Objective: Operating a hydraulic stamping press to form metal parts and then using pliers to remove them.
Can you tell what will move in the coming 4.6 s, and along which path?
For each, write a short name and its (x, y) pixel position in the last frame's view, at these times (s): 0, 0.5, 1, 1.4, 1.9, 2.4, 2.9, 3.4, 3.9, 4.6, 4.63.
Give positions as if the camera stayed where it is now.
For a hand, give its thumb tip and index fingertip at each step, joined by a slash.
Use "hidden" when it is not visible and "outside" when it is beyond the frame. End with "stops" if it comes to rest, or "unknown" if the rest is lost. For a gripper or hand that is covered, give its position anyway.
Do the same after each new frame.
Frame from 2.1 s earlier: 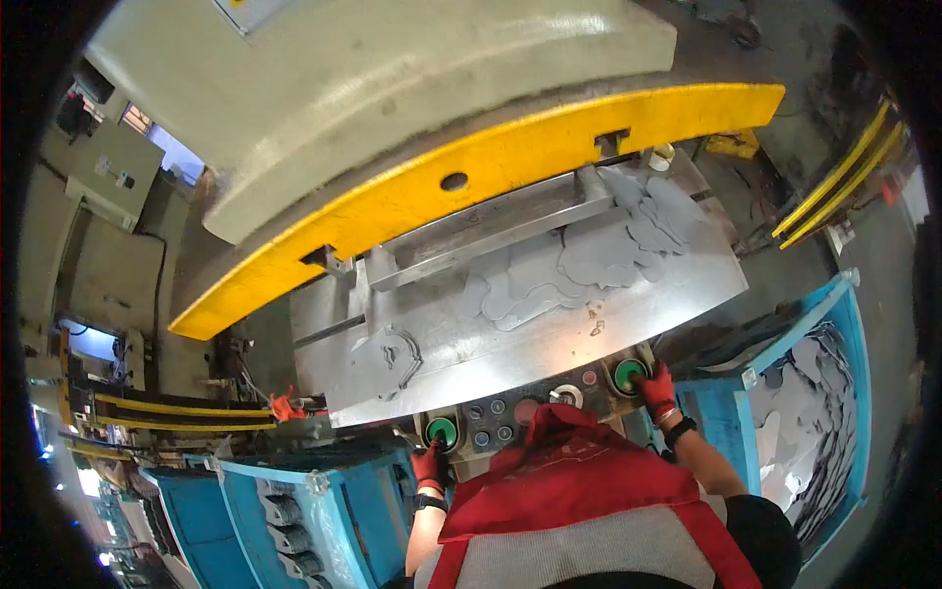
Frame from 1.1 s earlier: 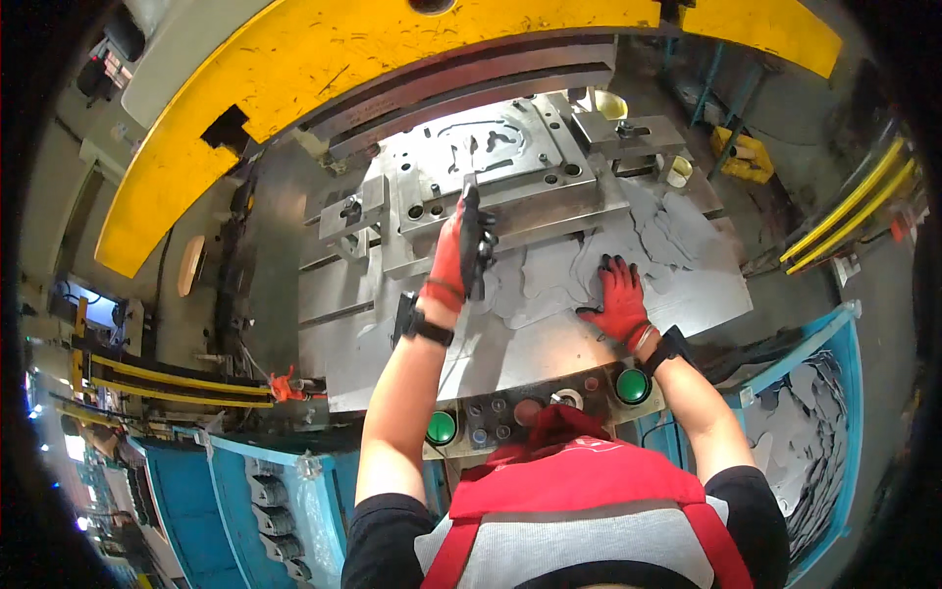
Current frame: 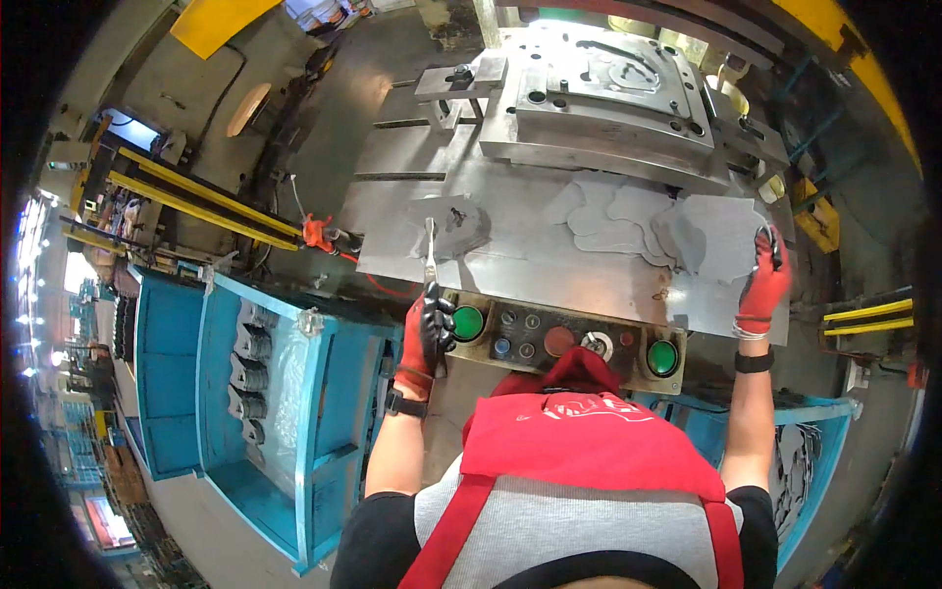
long metal pliers: (430, 272) (413, 277) (390, 287) (386, 309) (382, 318) (426, 322) (420, 328) (414, 326) (373, 346) (506, 214) (512, 206)
flat gray metal plate: (717, 236) (646, 100) (615, 71) stops
left hand: (426, 289)/(446, 309) (415, 298)/(427, 312) (393, 306)/(410, 319) (398, 318)/(391, 321) (402, 324)/(415, 322) (448, 330)/(439, 338) (447, 330)/(429, 335) (446, 338)/(423, 334) (392, 342)/(384, 340) (501, 235)/(526, 237) (510, 229)/(534, 231)
right hand: (762, 244)/(767, 225) (694, 93)/(690, 90) (646, 69)/(653, 69) (727, 243)/(735, 223) (666, 385)/(671, 360) (660, 382)/(682, 361) (652, 365)/(671, 360) (650, 362)/(669, 358) (690, 286)/(679, 297) (683, 264)/(678, 271) (687, 267)/(684, 272)

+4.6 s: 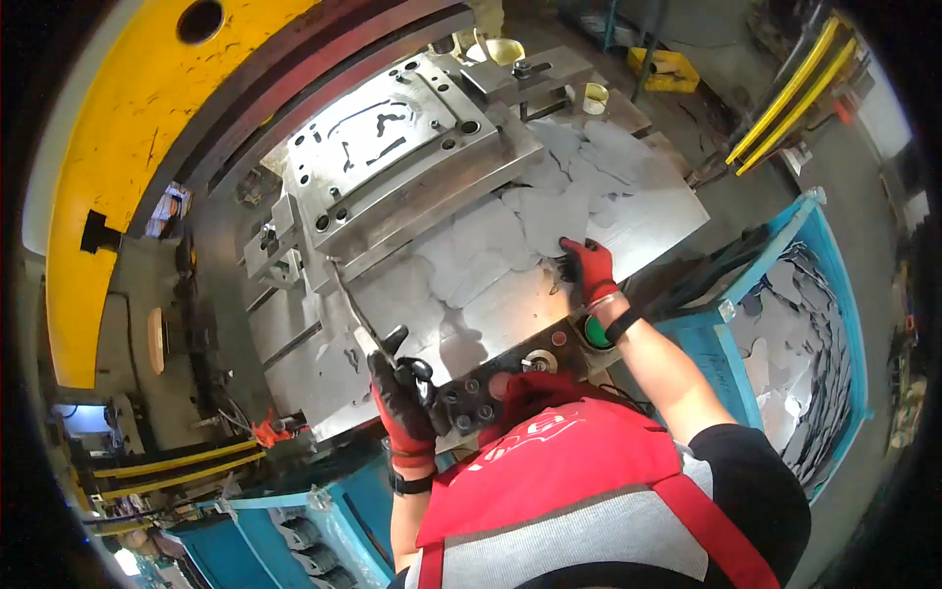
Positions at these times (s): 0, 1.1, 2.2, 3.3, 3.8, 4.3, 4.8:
long metal pliers: (365, 336) (312, 255) (352, 435) (397, 439) (399, 430) (395, 439) (356, 314)
flat gray metal plate: (369, 135) (315, 164) (349, 365) stops
flat gray metal plate: (551, 224) (590, 197) (371, 129) (366, 138) stops
left hand: (374, 360)/(401, 337) (315, 281)/(360, 290) (364, 451)/(386, 452) (422, 432)/(416, 438) (425, 426)/(415, 434) (409, 439)/(406, 443) (361, 332)/(391, 319)
right hand: (567, 237)/(569, 242) (648, 186)/(642, 180) (404, 84)/(410, 85) (613, 327)/(633, 305) (604, 333)/(634, 299) (605, 331)/(628, 301) (605, 328)/(624, 300)

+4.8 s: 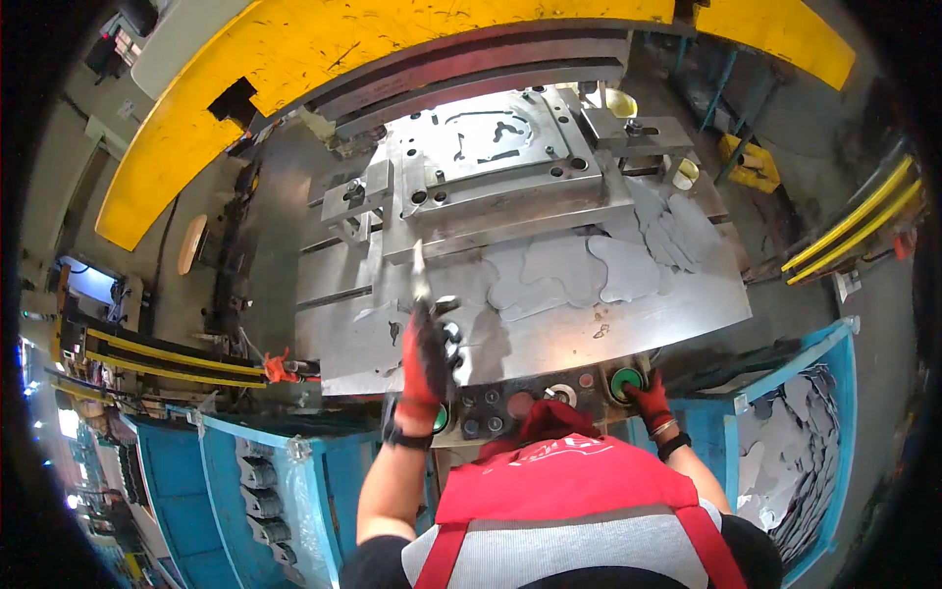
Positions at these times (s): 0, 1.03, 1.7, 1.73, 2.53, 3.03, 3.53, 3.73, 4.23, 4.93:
long metal pliers: (421, 292) (386, 380) (378, 391) (375, 392) (368, 436) (397, 415) (397, 419) (400, 415) (353, 419) (475, 182)
flat gray metal plate: (489, 135) (380, 305) (385, 337) (385, 337) (385, 337) (385, 337) (385, 337) (385, 337) (385, 337) hidden
flat gray metal plate: (624, 268) (645, 267) (519, 147) (513, 140) (491, 134) stops
flat gray metal plate: hidden hidden hidden hidden (609, 273) (609, 273) (609, 273) (609, 273) (595, 271) (564, 299)
left hand: (420, 308)/(450, 308) (388, 402)/(416, 411) (386, 413)/(401, 419) (385, 414)/(400, 420) (380, 438)/(382, 440) (428, 426)/(409, 422) (429, 425)/(408, 422) (424, 419)/(414, 423) (364, 435)/(379, 427) (464, 183)/(488, 203)
right hand: (626, 387)/(650, 367) (668, 274)/(676, 262) (567, 133)/(567, 122) (556, 126)/(557, 116) (658, 283)/(664, 265) (628, 386)/(651, 376) (625, 384)/(654, 370) (629, 385)/(646, 375) (582, 278)/(582, 249) (562, 315)/(564, 274)

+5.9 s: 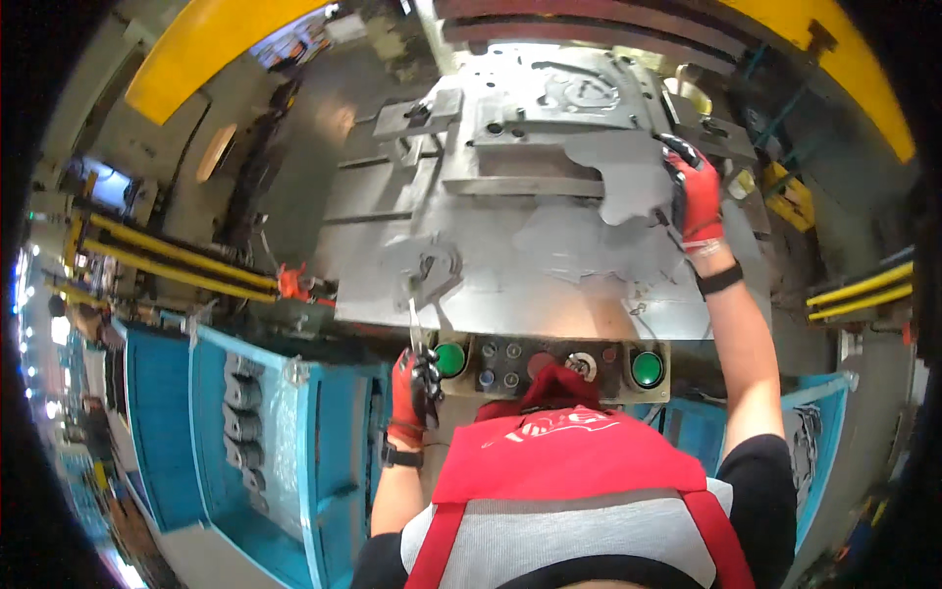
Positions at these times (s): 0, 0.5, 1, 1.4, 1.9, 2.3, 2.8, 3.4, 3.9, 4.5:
long metal pliers: (417, 336) (398, 322) (365, 334) (417, 372) (413, 357) (408, 357) (368, 347) (561, 129) (582, 293) (536, 271)
flat gray metal plate: (621, 172) (588, 89) (577, 90) (577, 90) (577, 90) (577, 90) (577, 90) (576, 88) (648, 230) (650, 282)
left hand: (417, 348)/(429, 357) (400, 346)/(413, 348) (375, 354)/(381, 350) (424, 371)/(413, 370) (448, 358)/(426, 369) (443, 358)/(425, 368) (380, 364)/(383, 354) (555, 127)/(571, 156) (560, 318)/(573, 322) (525, 326)/(554, 331)
right hand: (669, 155)/(666, 140) (629, 76)/(633, 75) (625, 108)/(631, 92) (678, 374)/(689, 361) (658, 368)/(669, 363) (652, 370)/(663, 362) (648, 372)/(659, 361) (664, 385)/(667, 378) (701, 323)/(681, 304) (679, 336)/(675, 313)

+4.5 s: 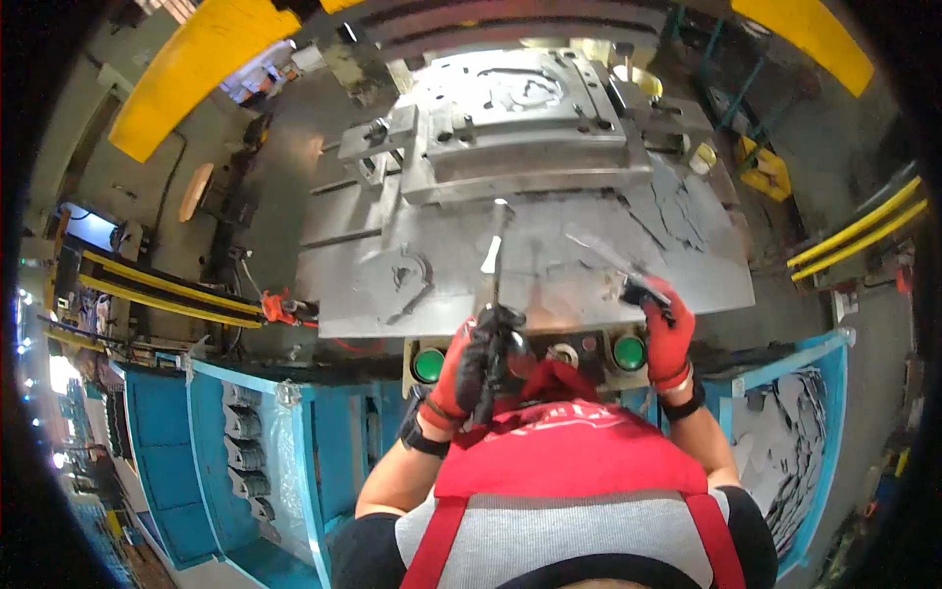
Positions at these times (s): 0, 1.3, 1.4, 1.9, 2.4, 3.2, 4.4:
long metal pliers: (492, 265) (381, 314) (409, 300) (368, 295) (373, 376) (395, 375) (397, 365)
flat gray metal plate: (606, 261) (390, 276) stops
thin oil brush: hidden hidden hidden hidden hidden (725, 166) (556, 118)
left hand: (486, 319)/(517, 321) (399, 340)/(396, 329) (420, 329)/(410, 316) (379, 318)/(393, 308) (408, 389)/(410, 386) (422, 391)/(428, 381) (408, 383)/(427, 373)
right hand: (648, 310)/(640, 288) (444, 267)/(439, 251) (470, 271)/(465, 257) (721, 209)/(713, 224) (706, 166)/(708, 170) (737, 177)/(731, 181) (607, 130)/(600, 133)

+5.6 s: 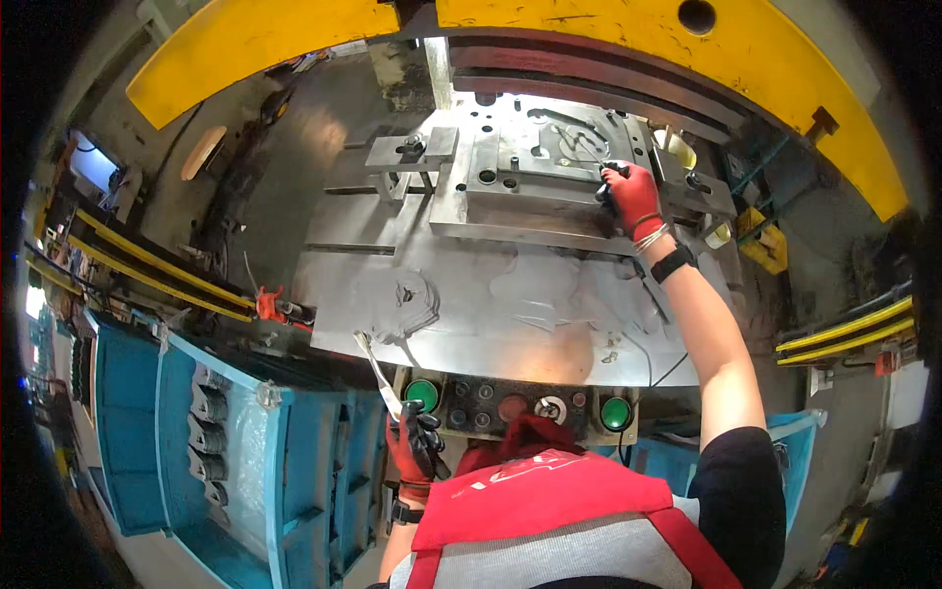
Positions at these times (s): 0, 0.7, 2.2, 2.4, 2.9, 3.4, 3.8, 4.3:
long metal pliers: (387, 393) (393, 388) (472, 386) (456, 391) (419, 388) (420, 374) (414, 367) (389, 379)
flat gray metal plate: hidden hidden (607, 294) (581, 293) (551, 306) (542, 293) (603, 192) (567, 139)
thin oil brush: (586, 165) (611, 161) hidden hidden hidden hidden hidden hidden
left hand: (400, 412)/(418, 405) (413, 410)/(425, 399) (485, 413)/(497, 406) (472, 420)/(485, 414) (436, 414)/(445, 406) (433, 394)/(447, 392) (418, 388)/(440, 387) (400, 402)/(418, 400)
right hand: (607, 171)/(607, 170) (640, 201)/(632, 197) (616, 328)/(619, 308) (554, 293)/(582, 262) (558, 345)/(549, 307) (569, 337)/(560, 312) (654, 183)/(646, 169) (598, 125)/(607, 124)

